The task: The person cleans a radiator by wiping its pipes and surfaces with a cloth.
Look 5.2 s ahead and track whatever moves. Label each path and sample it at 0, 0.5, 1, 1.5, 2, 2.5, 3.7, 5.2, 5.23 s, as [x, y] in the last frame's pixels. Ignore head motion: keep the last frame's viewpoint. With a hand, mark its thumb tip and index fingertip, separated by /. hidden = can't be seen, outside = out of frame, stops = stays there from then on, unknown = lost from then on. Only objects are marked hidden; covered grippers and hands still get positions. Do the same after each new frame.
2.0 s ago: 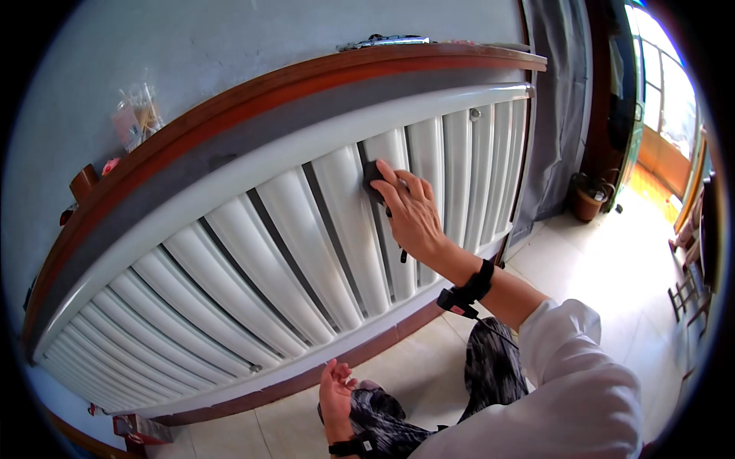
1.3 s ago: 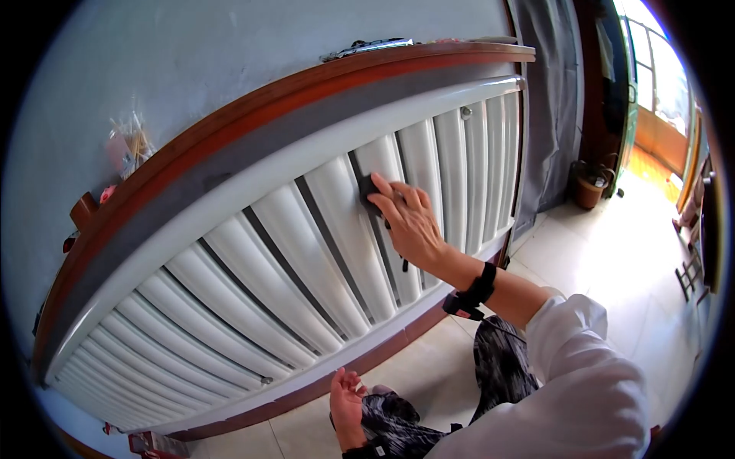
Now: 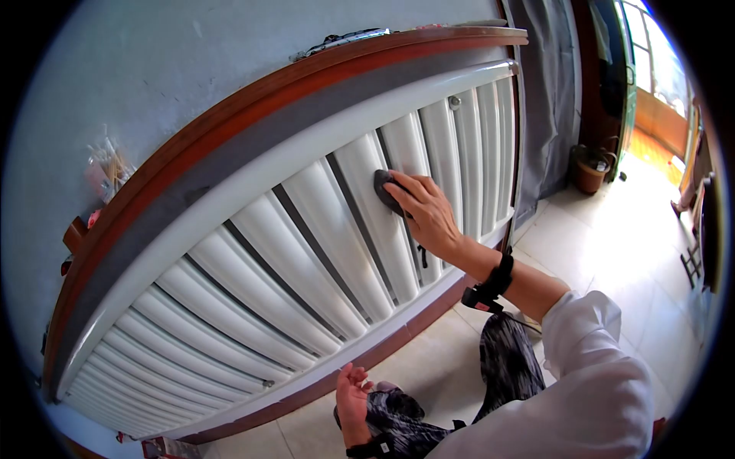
dark gray cleaning cloth: [388, 192] [375, 196] [385, 211] [386, 174] [392, 188] [390, 180] [422, 275] [398, 326] [403, 317]
right hand: [411, 206]/[389, 183] [400, 211]/[377, 191] [382, 216]/[384, 194] [380, 152]/[395, 140] [387, 165]/[401, 151] [386, 161]/[400, 151] [431, 280]/[424, 276] [408, 321]/[409, 313] [416, 313]/[419, 306]

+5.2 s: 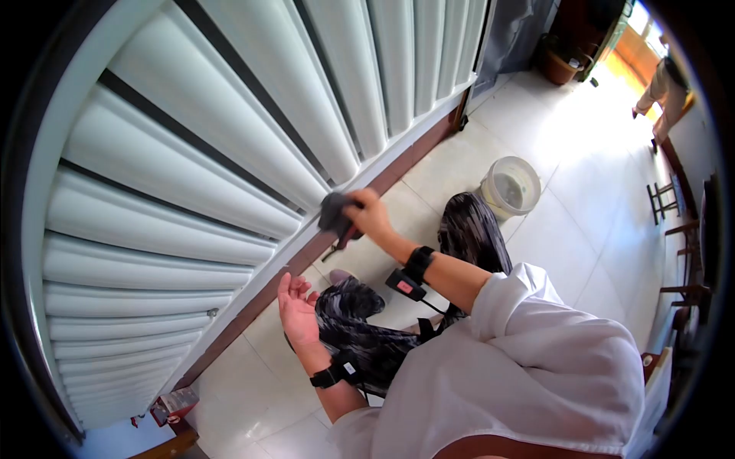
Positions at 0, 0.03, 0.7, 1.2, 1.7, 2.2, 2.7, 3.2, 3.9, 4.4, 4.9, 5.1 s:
dark gray cleaning cloth: [338, 216] [343, 203] [346, 237] [368, 237] [140, 37] [171, 52] [255, 151] [312, 160] [179, 90] [304, 191] [298, 173] [300, 162]
left hand: [285, 299]/[286, 275] [284, 301]/[285, 277] [288, 295]/[286, 275] [376, 240]/[358, 228] [170, 50]/[114, 27] [197, 66]/[143, 57] [263, 170]/[236, 139] [302, 176]/[306, 148] [202, 102]/[158, 72] [310, 203]/[291, 185] [302, 179]/[283, 179] [304, 167]/[292, 174]
right hand: [350, 208]/[350, 198] [359, 196]/[362, 187] [347, 218]/[342, 218] [365, 220]/[356, 218] [400, 171]/[386, 176] [384, 181]/[375, 188] [373, 192]/[369, 197] [390, 186]/[385, 191] [387, 186]/[384, 189] [374, 188]/[371, 191] [380, 188]/[376, 189] [380, 186]/[376, 187]

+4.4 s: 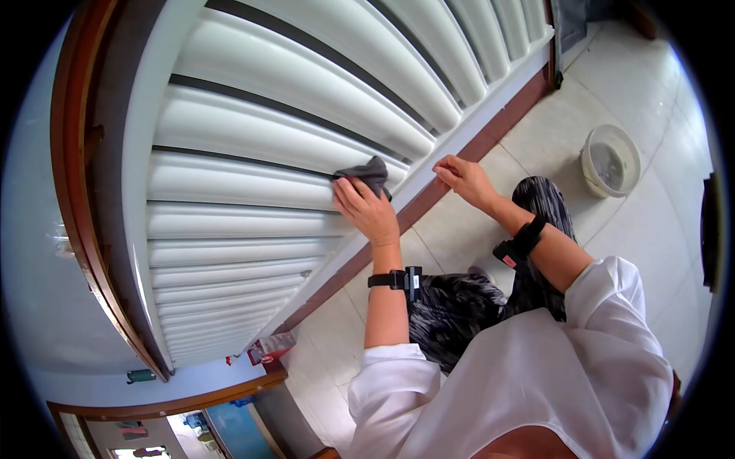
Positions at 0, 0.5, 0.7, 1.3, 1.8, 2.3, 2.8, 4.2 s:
dark gray cleaning cloth: [367, 177] [355, 165] [355, 154] [351, 152] [416, 171] [434, 241] [394, 181] [376, 176]
left hand: [377, 186]/[351, 175] [360, 170]/[340, 173] [360, 158]/[346, 168] [346, 165]/[336, 149] [412, 184]/[411, 170] [401, 236]/[417, 226] [351, 279]/[366, 255] [352, 277]/[367, 251]
right hand: [439, 169]/[439, 171] [444, 170]/[443, 169] [444, 168]/[442, 168] [453, 165]/[451, 165] [453, 163]/[452, 164] [427, 230]/[423, 210] [394, 171]/[389, 157] [368, 161]/[374, 151]

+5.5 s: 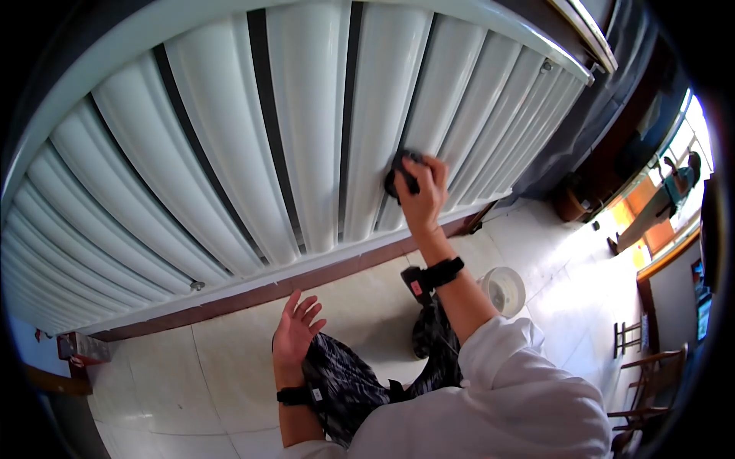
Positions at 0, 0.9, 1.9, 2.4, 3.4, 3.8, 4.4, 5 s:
dark gray cleaning cloth: [403, 176] [415, 177] [404, 252] [421, 150] [454, 83] [424, 167] [419, 185] [404, 286]
left hand: [283, 313]/[298, 291] [283, 311]/[298, 291] [284, 311]/[297, 292] [289, 310]/[300, 292] [273, 317]/[282, 297] [268, 319]/[283, 298] [288, 309]/[297, 291] [342, 310]/[338, 297]
right hand: [403, 173]/[409, 163] [409, 175]/[429, 160] [423, 230]/[400, 227] [409, 158]/[440, 127] [425, 90]/[501, 57] [405, 162]/[463, 138] [406, 181]/[444, 153] [399, 261]/[388, 273]

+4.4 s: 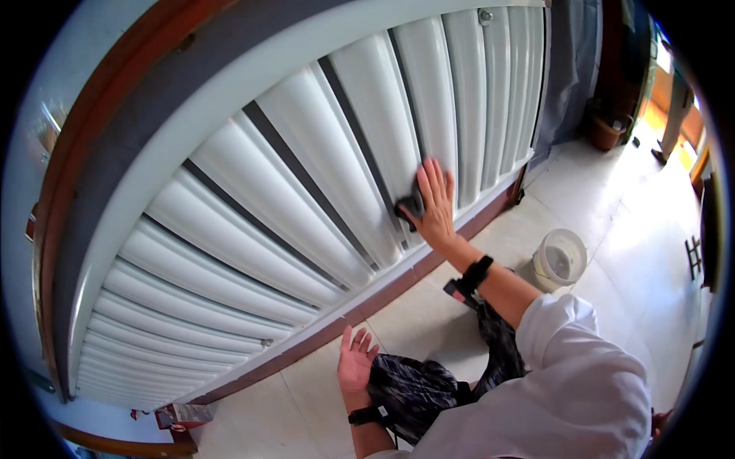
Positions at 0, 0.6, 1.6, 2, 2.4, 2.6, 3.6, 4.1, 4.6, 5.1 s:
dark gray cleaning cloth: [411, 205] [438, 297] [412, 242] [421, 256] [404, 207] [415, 232] [416, 231] [421, 244] [365, 287] [383, 328]
left hand: [341, 344]/[347, 326] [384, 335]/[385, 321] [440, 247]/[447, 235] [427, 275]/[438, 263] [428, 211]/[446, 192] [442, 234]/[452, 217] [405, 238]/[415, 226] [443, 248]/[445, 242] [382, 291]/[384, 281] [368, 327]/[368, 314]
right hand: [401, 204]/[420, 166] [424, 277]/[422, 289] [487, 220]/[475, 219] [480, 223]/[468, 222] [473, 228]/[461, 228] [473, 225]/[461, 226] [425, 261]/[432, 225] [463, 228]/[463, 220] [468, 231]/[467, 225] [399, 331]/[389, 300]

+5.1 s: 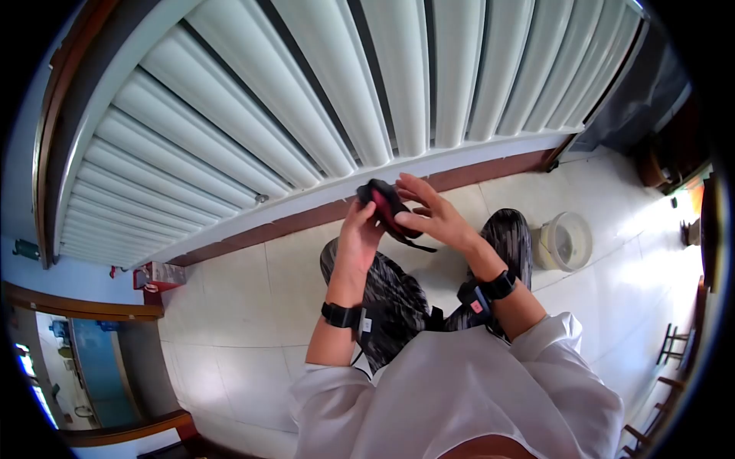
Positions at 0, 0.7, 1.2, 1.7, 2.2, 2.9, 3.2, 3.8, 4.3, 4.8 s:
dark gray cleaning cloth: [386, 209] [412, 205] [401, 241] outside [197, 21] [84, 149] [139, 139] [182, 127] [264, 170] [227, 160]
left hand: [371, 203]/[375, 190] [379, 216]/[377, 202] [397, 212]/[389, 202] outside unknown
right hand: [402, 217]/[403, 182] [441, 195]/[438, 182] [413, 224]/[394, 235] outside [228, 33]/[185, 40] [95, 145]/[82, 162] [158, 142]/[140, 160] [208, 136]/[174, 148] [282, 166]/[264, 179] [244, 162]/[222, 173]

